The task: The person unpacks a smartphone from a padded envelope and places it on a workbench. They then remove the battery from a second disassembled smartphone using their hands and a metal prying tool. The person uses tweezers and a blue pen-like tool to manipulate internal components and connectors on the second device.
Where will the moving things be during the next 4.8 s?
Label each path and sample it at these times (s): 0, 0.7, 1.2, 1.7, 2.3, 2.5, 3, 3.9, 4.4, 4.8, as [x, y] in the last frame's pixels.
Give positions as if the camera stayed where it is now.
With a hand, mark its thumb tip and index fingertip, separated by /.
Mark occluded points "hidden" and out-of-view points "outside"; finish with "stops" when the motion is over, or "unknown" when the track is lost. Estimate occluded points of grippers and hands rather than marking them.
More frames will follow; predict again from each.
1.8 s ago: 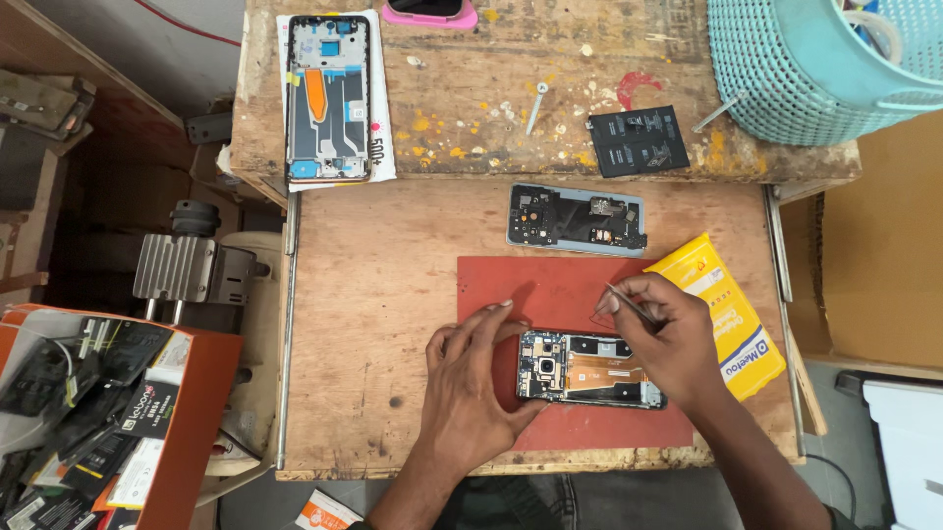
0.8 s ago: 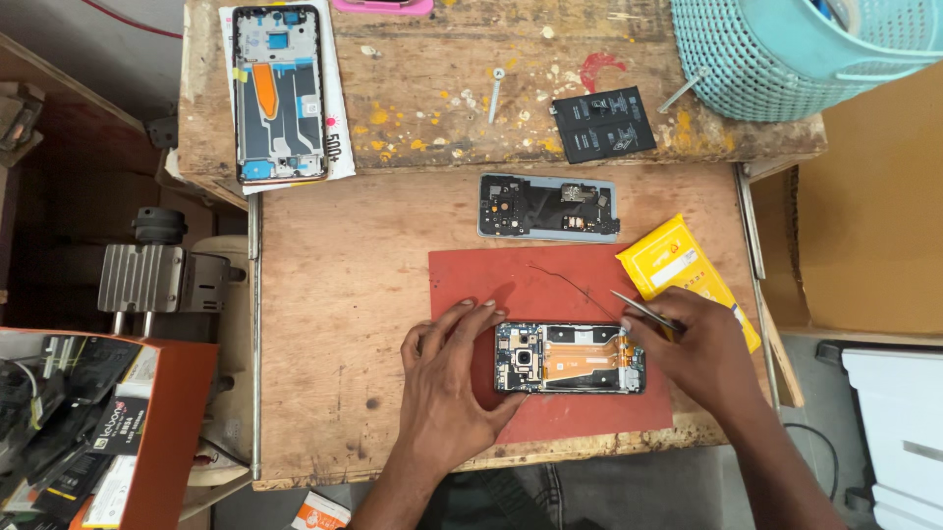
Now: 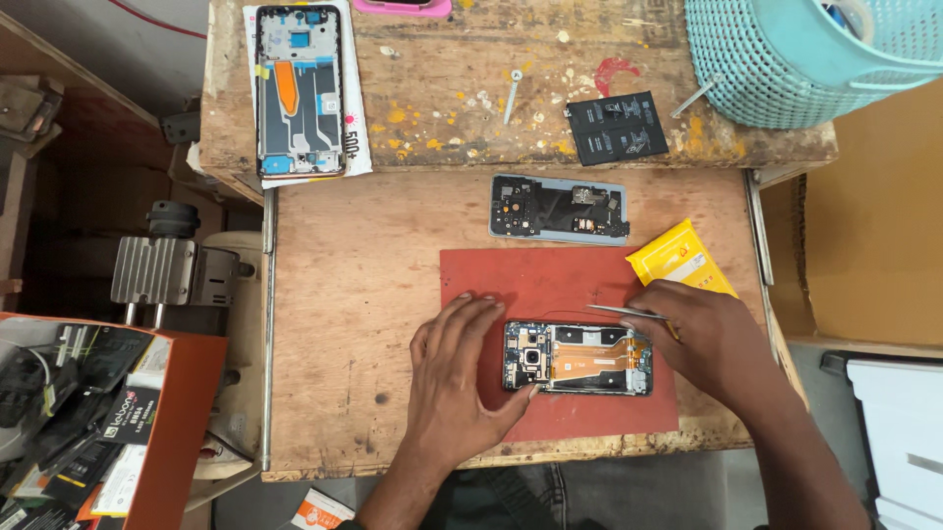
metal tweezers: [637, 312] [635, 304] [637, 258] [597, 346] [532, 340] [532, 349] [541, 346] [542, 362] stops
thin black antenna cable: [597, 289] [595, 285] [581, 270] stops
opened smartphone with orange flex cable: [578, 358] [578, 359] [577, 358] [575, 362] [567, 368] stops
left hand: [530, 392]/[496, 304] [531, 393]/[504, 309] [539, 410]/[507, 318] [538, 409]/[508, 321] [535, 412]/[512, 324] [529, 411]/[512, 324] [531, 411]/[512, 322] [531, 411]/[513, 324] [530, 413]/[511, 325] [533, 414]/[506, 316]
right hand: [630, 323]/[633, 306] [631, 315]/[639, 297] [634, 280]/[633, 255] [595, 355]/[591, 335] [557, 355]/[547, 334] [569, 353]/[554, 338] [562, 354]/[548, 331] [579, 355]/[558, 336] [577, 353]/[558, 331] [578, 350]/[569, 337]

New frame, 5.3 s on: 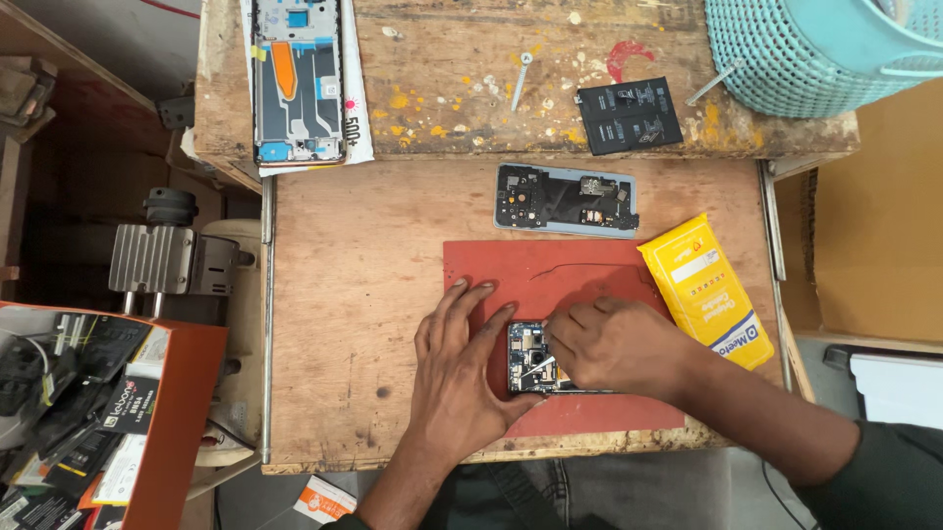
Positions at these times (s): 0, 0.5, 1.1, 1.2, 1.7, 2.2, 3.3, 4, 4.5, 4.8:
metal tweezers: [542, 365] [567, 328] [623, 297] [650, 284] [587, 279] [598, 288] stops
blue pen-like screwdriver: hidden hidden hidden hidden hidden hidden hidden [622, 388] [636, 375] [663, 388]
thin white antenna cable: hidden hidden [631, 325] [640, 318] [583, 313] stops
opened smartphone with orange flex cable: [564, 372] [583, 360] stops
left hand: [539, 412]/[510, 311] [539, 408]/[511, 308] [542, 404]/[515, 315] [543, 403]/[516, 314] [524, 358]/[522, 317] [506, 346]/[511, 340] [505, 340]/[504, 329] [504, 333]/[499, 326] [448, 315]/[438, 319] [449, 328]/[430, 304]
right hand: [582, 358]/[570, 337] [572, 334]/[561, 313] [628, 303]/[626, 284] [648, 286]/[650, 268] [634, 291]/[626, 270] [711, 272]/[723, 235] [878, 123]/[857, 95] [621, 407]/[613, 350] [626, 403]/[624, 350] [674, 437]/[672, 356]

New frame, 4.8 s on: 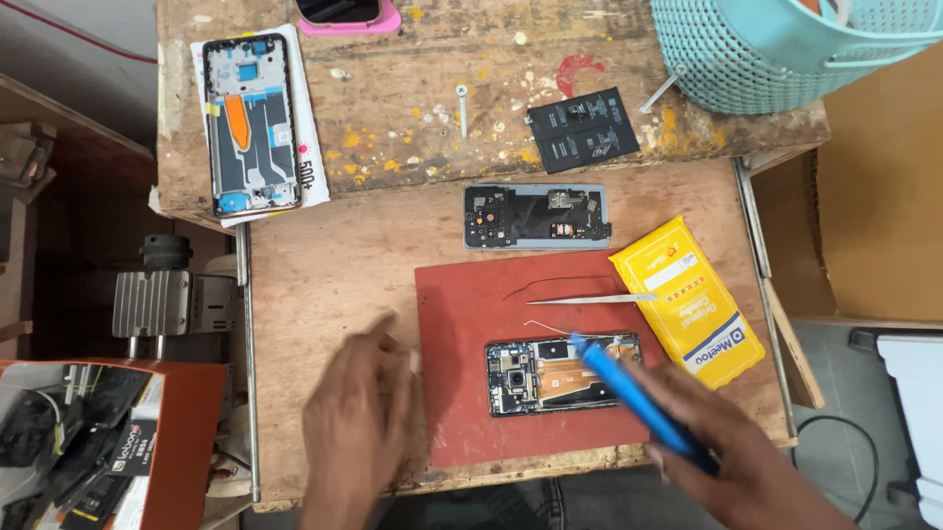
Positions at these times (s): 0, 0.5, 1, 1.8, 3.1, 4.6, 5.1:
blue pen-like screwdriver: [642, 405] [606, 515] [635, 466] [555, 328] [539, 330] [506, 352] [520, 344]
left hand: [412, 362]/[393, 339] outside/[525, 509] [549, 514]/[557, 472] [501, 446]/[491, 395] [501, 451]/[488, 398] [501, 448]/[490, 397] [496, 443]/[490, 396]
right hand: [658, 456]/[649, 371] outside/[651, 494] [638, 480]/[716, 380] [564, 338]/[609, 280] [547, 343]/[579, 279] [515, 359]/[520, 322] [532, 349]/[546, 296]

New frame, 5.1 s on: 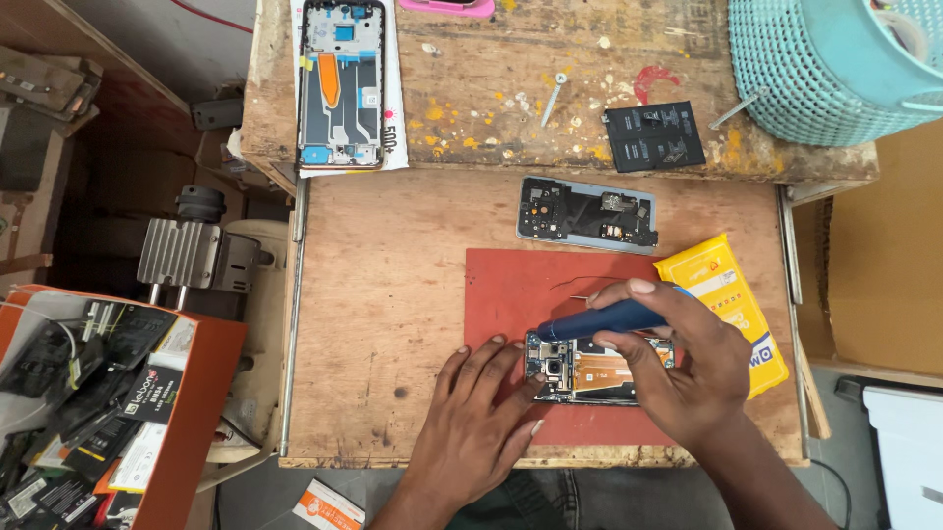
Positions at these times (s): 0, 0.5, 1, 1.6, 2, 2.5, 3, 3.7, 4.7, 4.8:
blue pen-like screwdriver: [607, 319] [649, 270] [676, 262] [839, 361] [714, 365] [701, 361] [694, 359] [701, 383] stops
left hand: [536, 425]/[533, 380] [517, 335]/[512, 312] [524, 308]/[519, 299] [536, 411]/[523, 320] [531, 415]/[525, 327] [548, 430]/[533, 357] [568, 443]/[565, 365] [555, 439]/[549, 358] [533, 417]/[519, 333] [533, 418]/[519, 334]
right hand: [602, 331]/[639, 277] [658, 272]/[730, 209] [686, 260]/[773, 201] [849, 331]/[928, 262] [692, 351]/[701, 292] [679, 354]/[688, 297] [678, 359]/[680, 310] [594, 414]/[599, 346] [558, 479]/[555, 386] [568, 472]/[555, 384]

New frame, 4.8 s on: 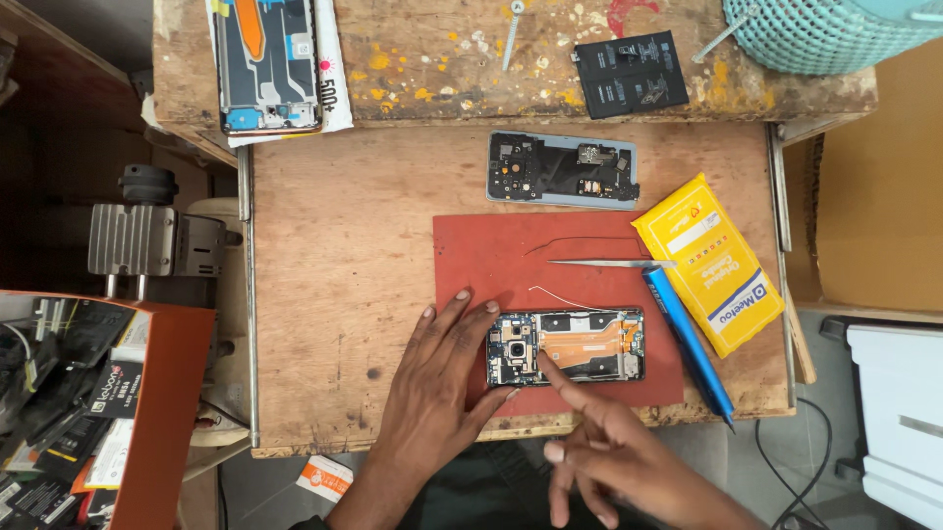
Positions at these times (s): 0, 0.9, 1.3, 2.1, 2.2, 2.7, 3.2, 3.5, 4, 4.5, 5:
right hand: [548, 450]/[534, 355] [586, 416]/[547, 361] [577, 430]/[538, 359] [540, 414]/[534, 333] [543, 408]/[537, 328] [571, 368]/[544, 327] [563, 383]/[538, 330] [574, 386]/[542, 324] [578, 387]/[541, 327] [578, 396]/[544, 331] [567, 394]/[545, 330]

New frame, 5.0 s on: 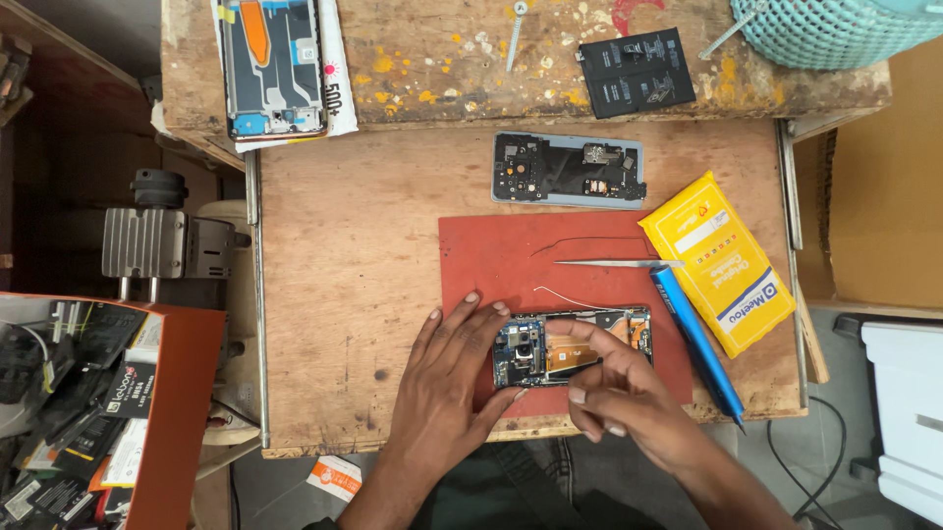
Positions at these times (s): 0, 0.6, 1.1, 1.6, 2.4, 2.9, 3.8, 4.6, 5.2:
phone motherboard with camera: [520, 350] [522, 351] [521, 351] [521, 350] [519, 350] [518, 354] [525, 359] [535, 349] [541, 347]
left hand: [518, 393]/[501, 309] [518, 395]/[502, 305] [512, 347]/[506, 317] [514, 317]/[509, 314] [510, 396]/[514, 309] [506, 399]/[514, 315] [502, 380]/[519, 328] [509, 369]/[515, 343] [517, 350]/[524, 332]
right hand: [575, 397]/[552, 332] [569, 389]/[546, 320] [571, 384]/[544, 319] [551, 376]/[551, 324] [537, 395]/[536, 329] stops

